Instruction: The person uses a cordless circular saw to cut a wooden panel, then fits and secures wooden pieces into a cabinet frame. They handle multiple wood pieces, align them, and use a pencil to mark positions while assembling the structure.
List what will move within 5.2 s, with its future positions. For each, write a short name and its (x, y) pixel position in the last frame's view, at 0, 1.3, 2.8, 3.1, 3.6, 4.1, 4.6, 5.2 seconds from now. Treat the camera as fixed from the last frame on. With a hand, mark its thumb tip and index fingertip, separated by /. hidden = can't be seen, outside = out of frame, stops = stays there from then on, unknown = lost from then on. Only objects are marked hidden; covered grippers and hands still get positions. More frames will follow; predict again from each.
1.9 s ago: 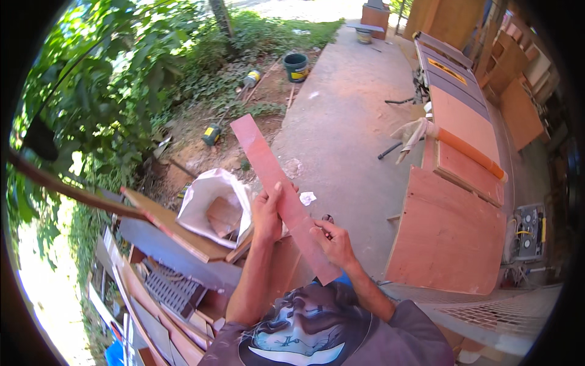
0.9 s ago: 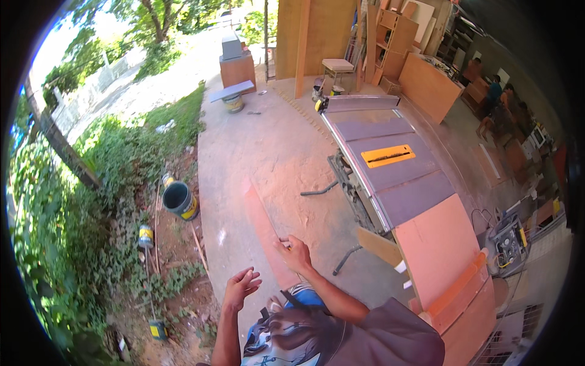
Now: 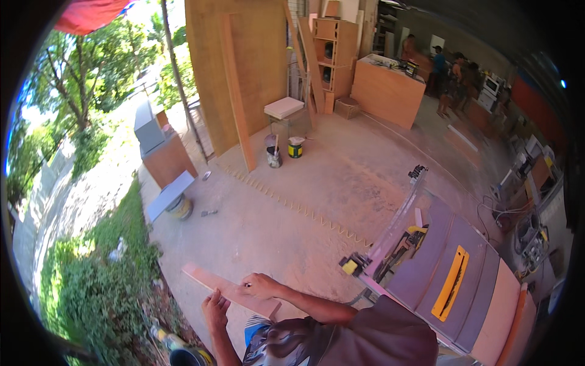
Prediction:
narrow plywood strip: (230, 291) (379, 125) (448, 116) (452, 112) (446, 97) (439, 88) (421, 71) (401, 59)
left hand: (214, 289)/(218, 292) (369, 125)/(366, 131) (439, 95)/(439, 97) (443, 98)/(443, 100) (437, 89)/(436, 91) (433, 77)/(433, 79) (419, 70)/(418, 72) (399, 60)/(399, 61)
right hand: (236, 293)/(243, 290) (377, 128)/(380, 136) (449, 116)/(448, 118) (453, 112)/(451, 113) (447, 96)/(446, 98) (440, 88)/(439, 89) (424, 72)/(424, 73) (404, 60)/(402, 61)

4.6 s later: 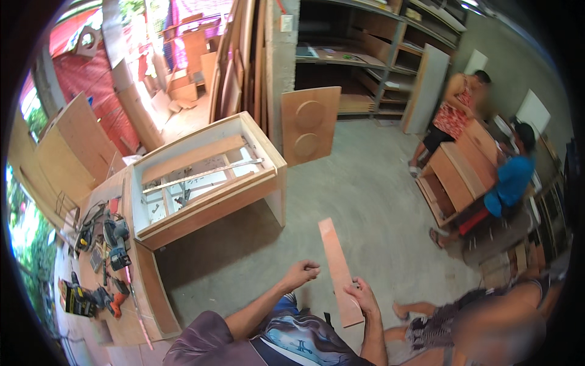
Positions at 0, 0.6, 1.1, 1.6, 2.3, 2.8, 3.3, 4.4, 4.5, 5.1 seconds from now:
narrow plywood strip: (339, 271) (321, 153) (287, 110) (251, 101) (218, 124) stops
left hand: (319, 270)/(317, 267) (300, 160)/(301, 164) (274, 143)/(272, 145) (249, 128)/(247, 132) (221, 124)/(205, 116) (218, 126)/(207, 128) stops
right hand: (346, 287)/(347, 284) (329, 162)/(323, 162) (305, 112)/(300, 116) (264, 99)/(259, 104) (228, 117)/(224, 123) (236, 119)/(225, 124) stops

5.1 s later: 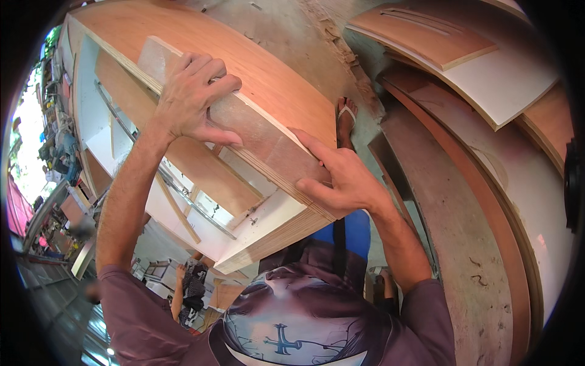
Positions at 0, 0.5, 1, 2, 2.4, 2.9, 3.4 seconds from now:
narrow plywood strip: (245, 125) (248, 129) (237, 119) (219, 112) (199, 99) (210, 105) (206, 106)
yellow pencil: hidden hidden hidden hidden (177, 56) (193, 58) (186, 62)
left hand: (241, 141)/(228, 86) (242, 141)/(229, 89) (240, 145)/(235, 91) (232, 121)/(238, 109) (233, 113)/(241, 106) (237, 130)/(245, 103) (229, 115)/(237, 109)
right hand: (305, 189)/(297, 130) (301, 190)/(296, 130) (303, 190)/(296, 128) (268, 45)/(258, 64) (165, 56)/(163, 61) (184, 63)/(177, 67) (178, 69)/(175, 72)

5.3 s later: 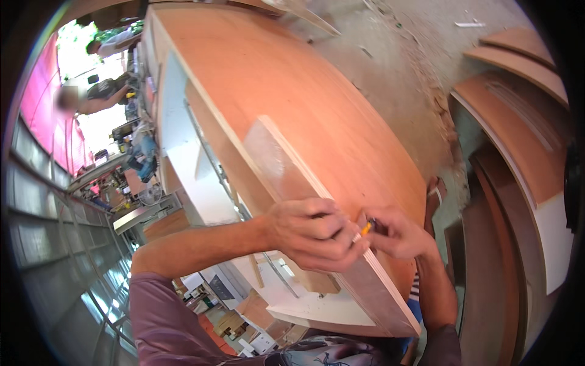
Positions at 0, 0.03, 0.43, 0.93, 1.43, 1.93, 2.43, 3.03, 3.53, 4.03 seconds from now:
narrow plywood strip: (324, 224) (324, 224) (322, 219) (338, 245) (351, 230) (373, 187) (259, 81) (233, 85) (233, 92) (232, 93)
yellow pencil: (366, 229) (359, 215) (272, 122) (338, 197) (445, 294) hidden hidden (249, 77) (239, 73) (236, 72)
left hand: (346, 244)/(357, 242) (347, 244)/(358, 242) (351, 243)/(360, 241) (339, 265)/(352, 239) (334, 252)/(361, 236) (362, 243)/(380, 225) (236, 101)/(216, 60) (229, 56)/(219, 51) (221, 49)/(211, 47) (216, 48)/(207, 49)
right hand: (363, 247)/(362, 245) (353, 230)/(352, 229) (273, 123)/(264, 124) (338, 212)/(326, 204) (446, 290)/(445, 290) (408, 268)/(424, 239) (291, 129)/(297, 97) (229, 110)/(248, 88) (226, 106)/(243, 87) (225, 104)/(242, 88)

